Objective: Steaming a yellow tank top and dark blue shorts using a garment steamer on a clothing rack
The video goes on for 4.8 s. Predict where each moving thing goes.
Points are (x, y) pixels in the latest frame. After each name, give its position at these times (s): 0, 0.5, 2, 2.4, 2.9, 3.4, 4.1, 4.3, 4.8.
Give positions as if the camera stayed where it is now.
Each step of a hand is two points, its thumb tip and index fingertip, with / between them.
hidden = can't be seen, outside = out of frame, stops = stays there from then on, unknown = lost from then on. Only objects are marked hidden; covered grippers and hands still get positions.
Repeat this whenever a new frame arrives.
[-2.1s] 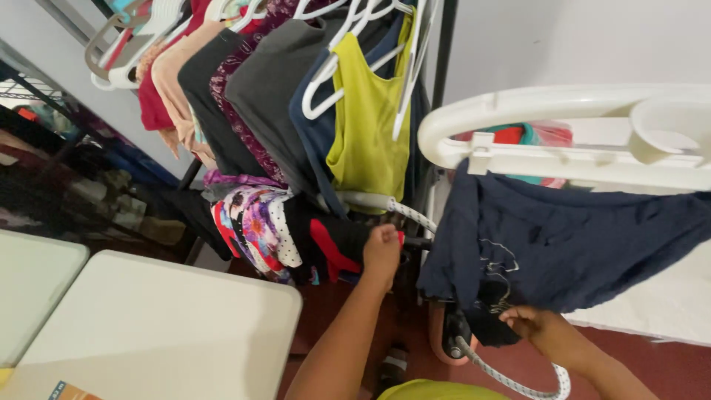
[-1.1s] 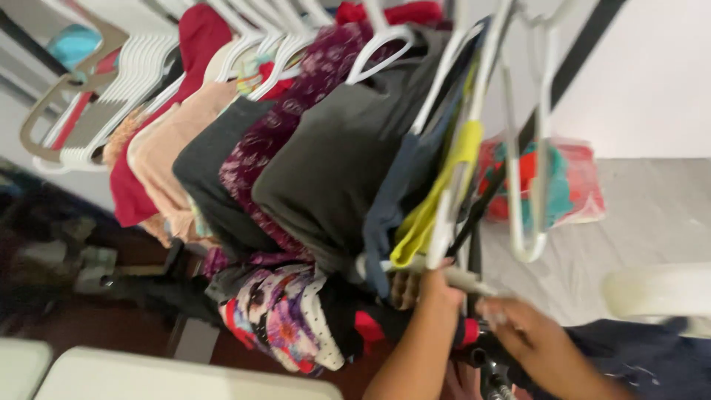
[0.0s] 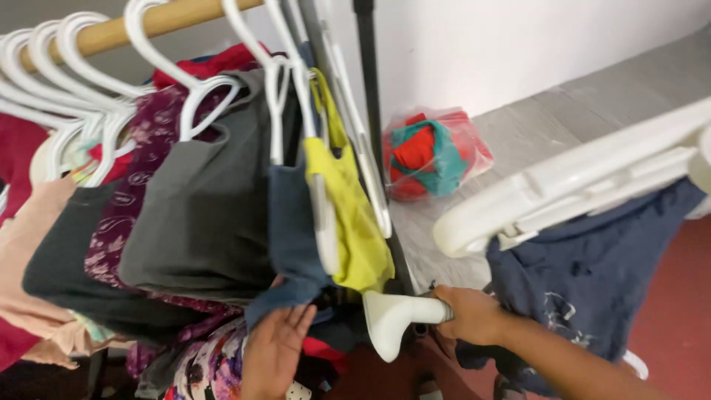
white garment steamer wand: (402, 313) (449, 386) outside outside (695, 328) (623, 297) (558, 313) (544, 317) (503, 311)
dark blue garment with white print: (583, 278) (583, 278) (510, 258) (492, 269) (530, 252) (566, 238) (522, 232) (526, 236) (519, 238)
left hand: (289, 317)/(292, 293) (427, 325)/(424, 297) (499, 313)/(481, 302) (469, 376)/(444, 360) (475, 362)/(455, 346) (508, 309)/(488, 289) (453, 360)/(448, 349) (440, 364)/(435, 356) (414, 381)/(409, 370)
right hand: (447, 332)/(437, 307) (483, 390)/(461, 365) outside/(678, 347) outside/(696, 312) (709, 360)/(659, 333) (628, 341)/(612, 317) (564, 346)/(559, 311) (551, 348)/(542, 317) (516, 342)/(508, 310)

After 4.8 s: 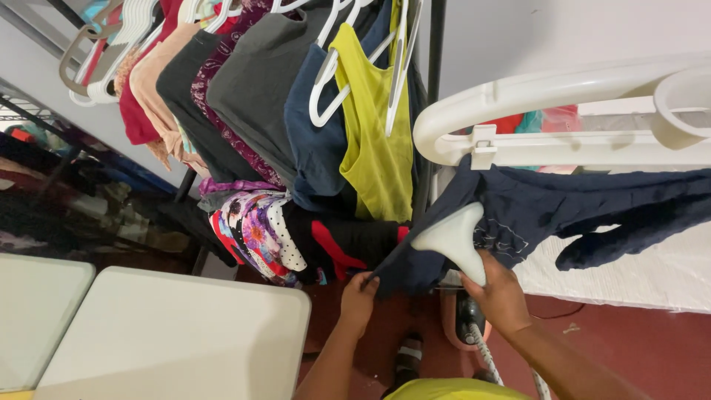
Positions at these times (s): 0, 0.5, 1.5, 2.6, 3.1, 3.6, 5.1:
white garment steamer wand: (460, 244) (478, 243) (577, 254) (563, 253) (518, 270) (487, 263) (427, 238)
dark blue garment with white print: (522, 213) (534, 218) (540, 219) (534, 220) (529, 222) (530, 224) (509, 219)
left hand: (374, 281)/(376, 276) (354, 269)/(356, 264) (466, 254)/(435, 203) (445, 248)/(442, 251) (412, 258)/(413, 252) (371, 244)/(371, 232) (331, 273)/(335, 267)
right hand: (463, 280)/(470, 254) (477, 277)/(492, 253) (553, 285)/(582, 269) (538, 280)/(571, 265) (512, 307)/(536, 282) (491, 302)/(506, 276) (430, 269)/(444, 239)

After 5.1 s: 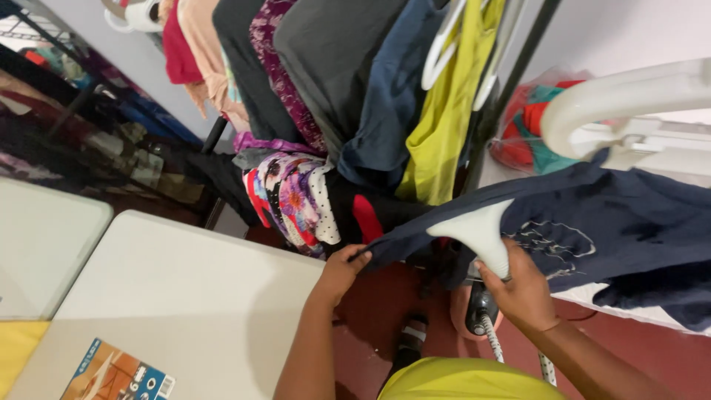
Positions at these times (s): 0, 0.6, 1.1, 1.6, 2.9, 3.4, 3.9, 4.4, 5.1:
white garment steamer wand: (483, 237) (450, 237) (472, 239) (555, 236) outside (661, 279) (710, 297) (669, 269) (571, 290)
dark blue garment with white print: (578, 228) (547, 228) (569, 229) (609, 234) (633, 239) (665, 241) (647, 249) (623, 235) (611, 232)
left hand: (368, 258)/(371, 253) (338, 233)/(344, 229) (336, 228)/(345, 226) (335, 222)/(343, 222) (519, 251)/(490, 203) (532, 258)/(514, 211) (526, 259)/(520, 251) (543, 277)/(536, 254) (467, 285)/(459, 261)
right hand: (483, 270)/(502, 240) (455, 276)/(467, 246) (473, 276)/(491, 248) (537, 270)/(577, 247) (690, 295)/outside (633, 316)/(668, 299) (676, 327)/outside (644, 307)/(683, 284) (578, 337)/(579, 299)

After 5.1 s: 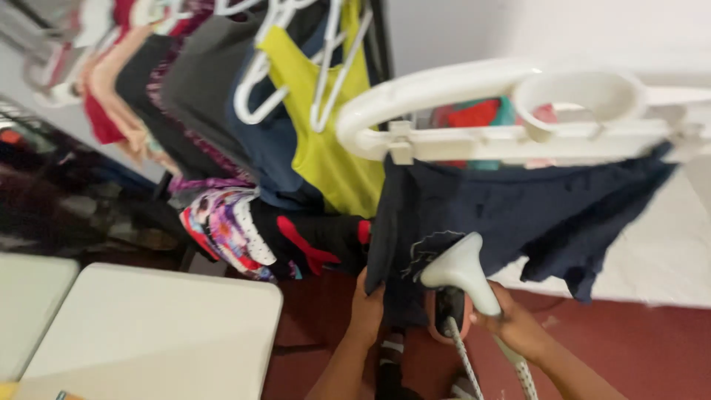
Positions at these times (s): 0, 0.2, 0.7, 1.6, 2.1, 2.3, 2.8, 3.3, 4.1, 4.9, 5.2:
white garment steamer wand: (468, 276) (455, 272) (453, 229) (435, 248) (479, 249) (483, 254) (439, 269) (431, 255) (420, 286) (392, 296) (400, 279)
dark blue garment with white print: (483, 217) (477, 222) (494, 221) (460, 206) (484, 184) (494, 190) (494, 196) (466, 200) (467, 201) (432, 221) (429, 225)
left hand: (381, 287)/(374, 266) (356, 295)/(353, 271) (346, 288)/(343, 279) (399, 253)/(413, 247) (409, 277)/(403, 269) (419, 277)/(396, 264) (390, 297)/(391, 294) (353, 310)/(356, 309) (364, 319)/(358, 310) (312, 314)/(313, 301) (291, 312)/(295, 301)
right hand: (475, 318)/(479, 283) (470, 325)/(460, 289) (445, 281)/(459, 240) (435, 301)/(445, 264) (496, 325)/(494, 308) (495, 319)/(507, 293) (470, 324)/(474, 299) (453, 303)/(461, 279) (461, 330)/(459, 308) (427, 325)/(429, 302) (437, 315)/(441, 290)

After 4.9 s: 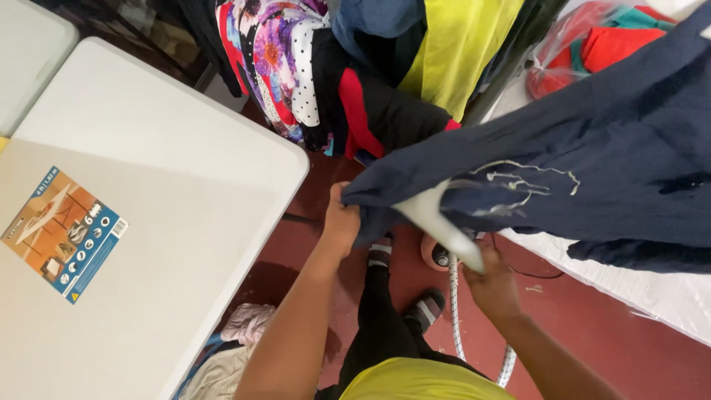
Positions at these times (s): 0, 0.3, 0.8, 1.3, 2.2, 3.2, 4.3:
white garment steamer wand: (435, 220) (451, 207) (595, 232) (660, 267) (579, 249) (690, 277) (664, 315)
dark blue garment with white print: (578, 161) (578, 165) (599, 169) (622, 177) (629, 200) (584, 199) (563, 169)
left hand: (349, 199)/(354, 187) (329, 187)/(335, 177) (350, 193)/(350, 188) (444, 219)/(436, 219) (539, 172)/(538, 129) (502, 198)/(469, 162) outside
right hand: (460, 265)/(473, 244) (474, 260)/(491, 238) (562, 293)/(595, 275) (609, 331)/(649, 319) (558, 307)/(588, 294) (657, 339)/(693, 323) (656, 364)/(679, 339)

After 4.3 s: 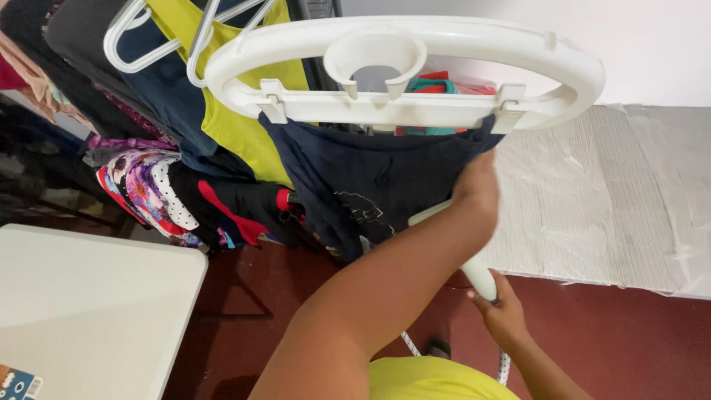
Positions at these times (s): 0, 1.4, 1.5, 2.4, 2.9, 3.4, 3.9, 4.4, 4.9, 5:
white garment steamer wand: (467, 256) (428, 245) (423, 232) (342, 190) (301, 215) (298, 233) (307, 239) (332, 216) (345, 217) (344, 217)
dark blue garment with white print: (378, 180) (377, 187) (379, 185) (412, 186) (400, 189) (402, 185) (397, 189) (422, 193) stops
left hand: (510, 189)/(507, 177) (325, 190)/(304, 177) (303, 178)/(264, 160) (289, 234)/(289, 222) (270, 278)/(271, 270) (247, 282)/(254, 279) (221, 276)/(229, 271) (307, 229)/(324, 245) (323, 225)/(332, 231) (316, 230)/(322, 227)
right hand: (473, 295)/(486, 269) (445, 296)/(456, 268) (438, 287)/(451, 258) (363, 247)/(376, 217) (335, 259)/(341, 231) (335, 270)/(335, 245) (346, 277)/(350, 249) (358, 267)/(368, 237) (370, 267)/(380, 238) (370, 267)/(380, 238)

